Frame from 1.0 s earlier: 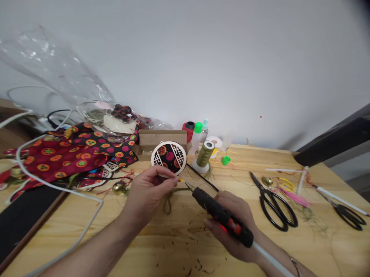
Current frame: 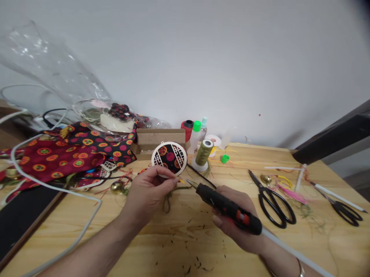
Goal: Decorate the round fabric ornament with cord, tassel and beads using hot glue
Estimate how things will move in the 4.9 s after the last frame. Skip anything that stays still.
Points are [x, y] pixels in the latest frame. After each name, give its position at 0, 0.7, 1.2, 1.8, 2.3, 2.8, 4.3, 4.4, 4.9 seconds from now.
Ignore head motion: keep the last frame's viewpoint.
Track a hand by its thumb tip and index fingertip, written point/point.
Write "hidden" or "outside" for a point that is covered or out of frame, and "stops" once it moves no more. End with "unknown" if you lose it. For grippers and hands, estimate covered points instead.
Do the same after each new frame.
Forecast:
black hot glue gun: [227, 208] [222, 208] [223, 207] [222, 207] [223, 227] [271, 171] [239, 182] stops
round fabric ornament with cord and tassel: [169, 158] [169, 158] [169, 158] [169, 158] [168, 158] [168, 158] [171, 162] [172, 162] [174, 164]
right hand: [211, 217]/[219, 218] [208, 217]/[220, 221] [208, 217]/[219, 220] [207, 217]/[221, 221] [210, 247]/[224, 240] [249, 169]/[250, 175] [191, 190]/[193, 185] stops

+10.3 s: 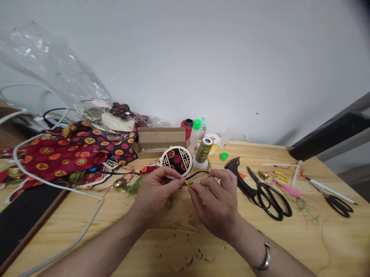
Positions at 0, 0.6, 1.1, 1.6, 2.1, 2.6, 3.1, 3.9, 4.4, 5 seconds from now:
right hand: [193, 186]/[194, 190] [197, 183]/[198, 190] [195, 180]/[190, 185] [189, 184]/[186, 192] [188, 187]/[189, 193] [189, 184]/[186, 191] [189, 185]/[186, 191] [190, 187]/[192, 194] stops

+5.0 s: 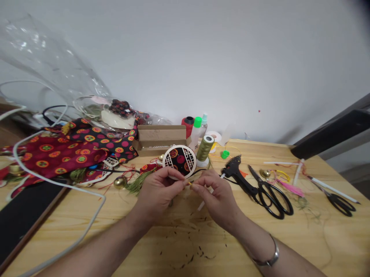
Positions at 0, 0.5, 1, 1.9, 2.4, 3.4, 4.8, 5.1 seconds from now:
right hand: [194, 184]/[195, 193] [196, 183]/[200, 199] [198, 180]/[204, 200] [192, 181]/[188, 186] [191, 183]/[188, 186] [195, 182]/[196, 191] [195, 182]/[197, 193] [198, 178]/[195, 190]

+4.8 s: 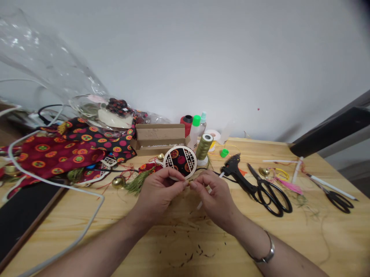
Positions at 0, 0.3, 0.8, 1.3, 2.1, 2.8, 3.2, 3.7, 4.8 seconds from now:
round fabric ornament with cord and tassel: [180, 162] [179, 161] [180, 161] [192, 173] [199, 166] [202, 162] [204, 160] [204, 161] [198, 165]
left hand: [187, 182]/[183, 183] [188, 180]/[182, 181] [187, 181]/[183, 183] [194, 194]/[192, 194] [197, 188]/[188, 164] [197, 190]/[197, 200] [197, 195]/[198, 205] [204, 200]/[205, 192] [202, 195]/[198, 193]
right hand: [193, 181]/[196, 192] [197, 177]/[193, 189] [195, 179]/[195, 193] [195, 177]/[197, 181] [201, 169]/[202, 175] [205, 165]/[208, 174] [207, 164]/[209, 171] [207, 165]/[208, 170] [202, 170]/[204, 176]

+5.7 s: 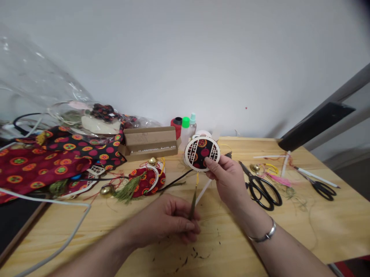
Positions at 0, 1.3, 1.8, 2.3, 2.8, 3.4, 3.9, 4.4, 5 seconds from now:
round fabric ornament with cord and tassel: [202, 153] [179, 183] [178, 184] [178, 187] [184, 194] [184, 195] [185, 196] [186, 197] [186, 199]
left hand: [201, 227]/[203, 224] [177, 176]/[179, 168] [177, 177]/[179, 168] [179, 178]/[182, 170] [184, 186]/[188, 177] [185, 186]/[187, 175] [185, 185]/[189, 177] [186, 186]/[190, 178] [191, 197]/[191, 188]
right hand: [205, 159]/[203, 160] [181, 187]/[182, 187] [181, 188]/[180, 187] [186, 179]/[187, 180] [188, 181]/[188, 182] stops

